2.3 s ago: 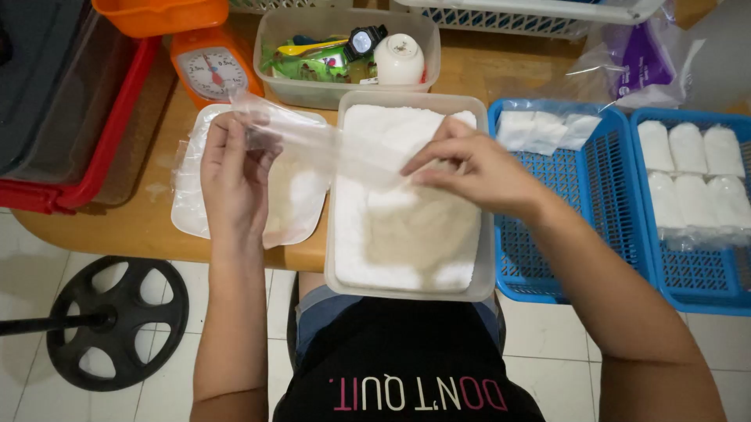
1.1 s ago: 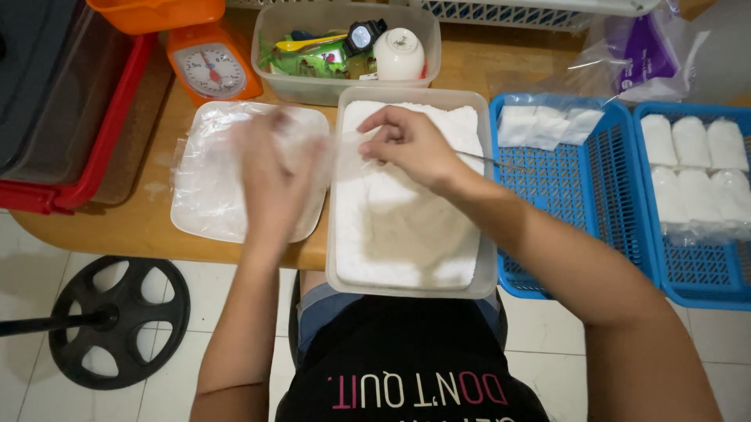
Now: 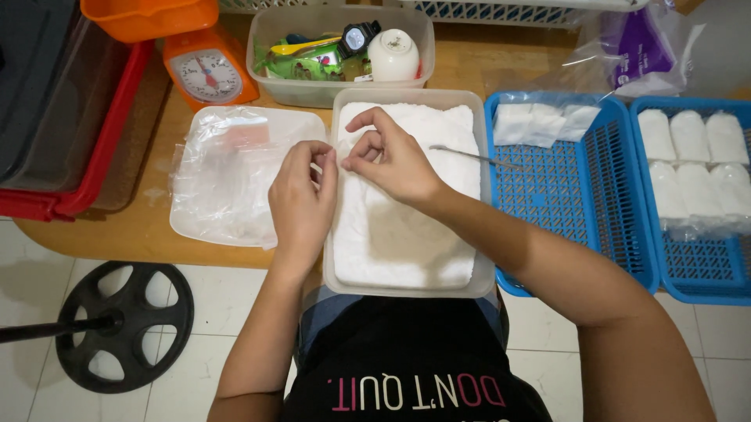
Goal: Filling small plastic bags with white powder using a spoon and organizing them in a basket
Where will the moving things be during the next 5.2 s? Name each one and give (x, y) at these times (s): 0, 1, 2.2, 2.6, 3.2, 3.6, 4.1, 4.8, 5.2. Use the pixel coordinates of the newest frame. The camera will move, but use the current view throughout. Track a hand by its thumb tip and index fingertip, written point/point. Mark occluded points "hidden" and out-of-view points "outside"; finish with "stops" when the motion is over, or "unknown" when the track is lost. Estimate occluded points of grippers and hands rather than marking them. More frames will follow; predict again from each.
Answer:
small clear plastic bag: (338, 159) (354, 157) (365, 158) (363, 155) (361, 149) (366, 144) (364, 152) (335, 142) (366, 152)
metal spoon: (472, 155) hidden (484, 155) (451, 153) (453, 145) (457, 145) (430, 152) (372, 145) (489, 140)
left hand: (330, 155)/(327, 153) (351, 153)/(350, 151) (354, 152)/(359, 147) (354, 151)/(357, 142) (355, 146)/(357, 144) (360, 144)/(360, 142) (364, 148)/(364, 146) (335, 136)/(337, 132) (364, 149)/(368, 144)
right hand: (352, 163)/(348, 128) (406, 160)/(405, 130) (512, 144)/(507, 140) (465, 144)/(462, 143) (492, 123)/(479, 127) (521, 131)/(503, 131) (464, 152)/(457, 145) (376, 158)/(376, 139) (520, 127)/(515, 127)

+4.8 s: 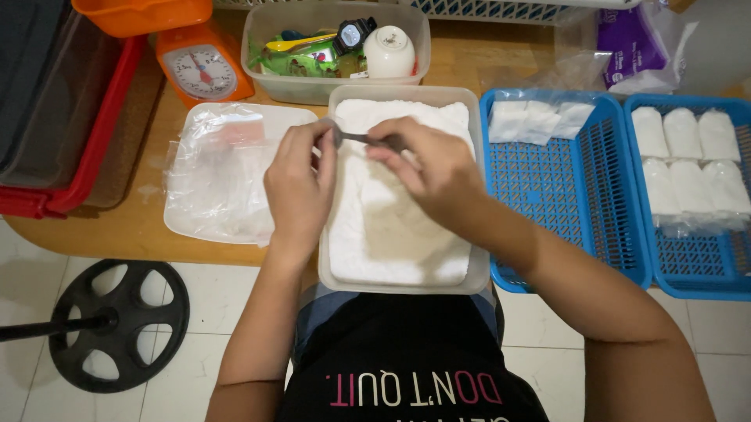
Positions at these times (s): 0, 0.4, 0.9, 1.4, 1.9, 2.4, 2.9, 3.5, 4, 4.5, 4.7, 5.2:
small clear plastic bag: (330, 137) (361, 148) (365, 150) (367, 149) (367, 149) (367, 149) (357, 144) (367, 145) stops
metal spoon: (366, 140) (483, 135) (483, 144) (466, 139) (473, 133) (446, 140) (395, 138) (457, 128) (489, 151) (461, 155) (463, 153) (473, 138)
left hand: (330, 131)/(331, 127) (359, 144)/(363, 140) (363, 147)/(366, 143) (364, 147)/(367, 144) (365, 147)/(367, 144) (367, 147)/(369, 144) (359, 142)/(361, 136) (365, 143)/(370, 140) stops
right hand: (371, 152)/(371, 134) (514, 123)/(509, 122) (508, 126)/(503, 128) (487, 125)/(479, 127) (526, 111)/(511, 115) (494, 128)/(483, 128) (416, 137)/(411, 130) (496, 122)/(488, 118) (514, 130)/(509, 137) (477, 142)/(472, 143) (486, 135)/(480, 137) (524, 115)/(510, 119)

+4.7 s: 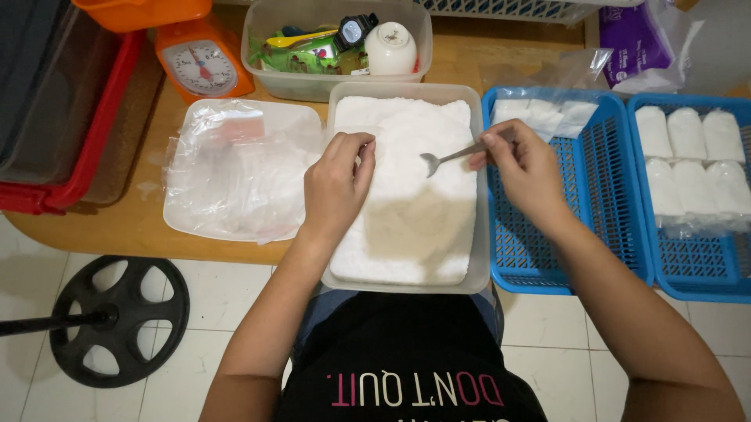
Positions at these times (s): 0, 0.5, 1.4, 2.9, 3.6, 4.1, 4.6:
metal spoon: (464, 152) (474, 137) (426, 130) (470, 132) (477, 124) (461, 122) (437, 125)
right hand: (486, 134)/(480, 136) (526, 114)/(511, 118) (463, 120)/(454, 118) (495, 114)/(489, 119) (521, 100)/(511, 105) (518, 100)/(506, 105) (480, 106)/(469, 109)

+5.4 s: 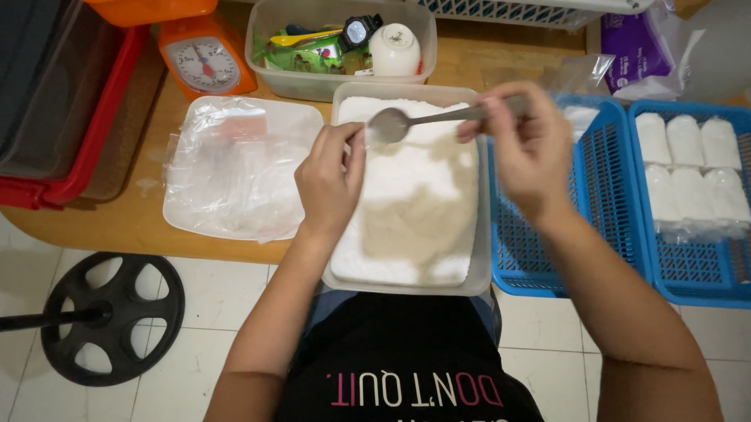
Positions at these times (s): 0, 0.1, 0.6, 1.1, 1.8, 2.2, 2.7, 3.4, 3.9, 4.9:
metal spoon: (445, 116) (470, 114) (470, 137) (457, 137) (465, 123) (454, 124) (382, 132) (486, 130) (458, 143) (468, 125)
right hand: (490, 105)/(479, 101) (515, 95)/(506, 99) (502, 110)/(492, 121) (473, 122)/(464, 126) (524, 98)/(509, 105) (507, 104)/(496, 108) (401, 132)/(394, 126) (523, 104)/(512, 114) (481, 123)/(471, 131) (526, 98)/(509, 106)

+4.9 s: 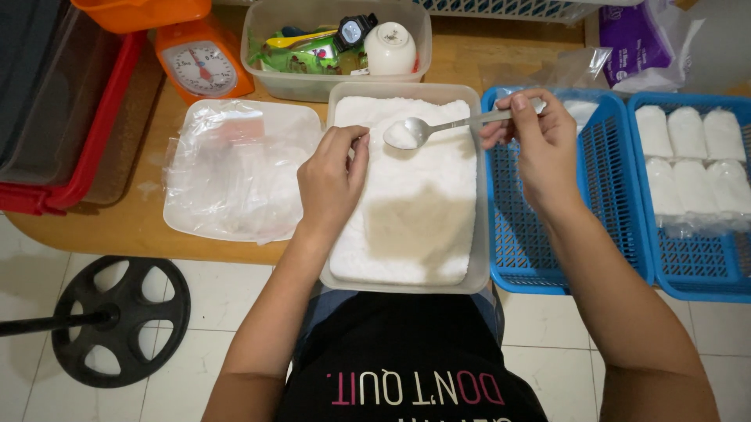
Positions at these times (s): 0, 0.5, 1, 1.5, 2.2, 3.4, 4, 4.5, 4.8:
small clear plastic bag: (364, 138) (364, 138) (341, 134) (355, 134) (370, 139) (368, 139) (365, 140) (342, 133) (358, 136)
metal spoon: (462, 122) (443, 122) (374, 126) (466, 104) (445, 131) (456, 121) (426, 129) (397, 126) (467, 117)
left hand: (363, 137)/(366, 134) (365, 137)/(367, 133) (341, 130)/(344, 126) (352, 134)/(356, 130) (360, 136)/(363, 133) (361, 136)/(363, 134) (363, 138)/(367, 137) (338, 130)/(343, 125) (355, 137)/(359, 133)
right hand: (519, 94)/(503, 102) (493, 97)/(479, 102) (394, 123)/(387, 118) (512, 82)/(504, 89) (470, 113)/(461, 118) (512, 94)/(498, 102) (463, 111)/(447, 114) (430, 117)/(415, 113) (503, 90)/(492, 102)

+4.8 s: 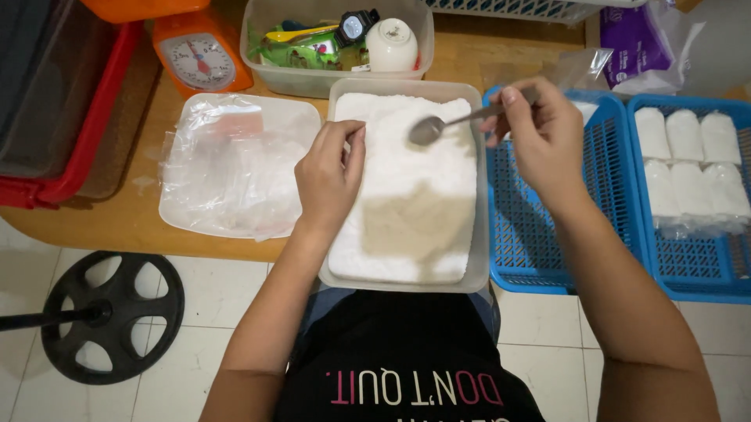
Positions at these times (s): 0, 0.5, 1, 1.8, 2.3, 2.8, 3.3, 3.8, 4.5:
small clear plastic bag: (360, 134) (367, 137) (370, 138) (368, 137) (366, 137) (344, 134) (362, 135) stops
metal spoon: (471, 116) (459, 138) (448, 134) (462, 118) (442, 121) (378, 131) (476, 114) (461, 124) (451, 124)
left hand: (357, 135)/(361, 130) (363, 134)/(367, 132) (364, 135)/(367, 132) (363, 133)/(366, 131) (363, 133)/(367, 131) (340, 127)/(345, 123) (356, 135)/(360, 131) stops
right hand: (508, 90)/(496, 101) (484, 113)/(472, 126) (477, 113)/(465, 120) (522, 92)/(503, 101) (490, 97)/(473, 105) (394, 136)/(385, 132) (513, 92)/(503, 104) (492, 106)/(483, 113) (487, 105)/(478, 109)

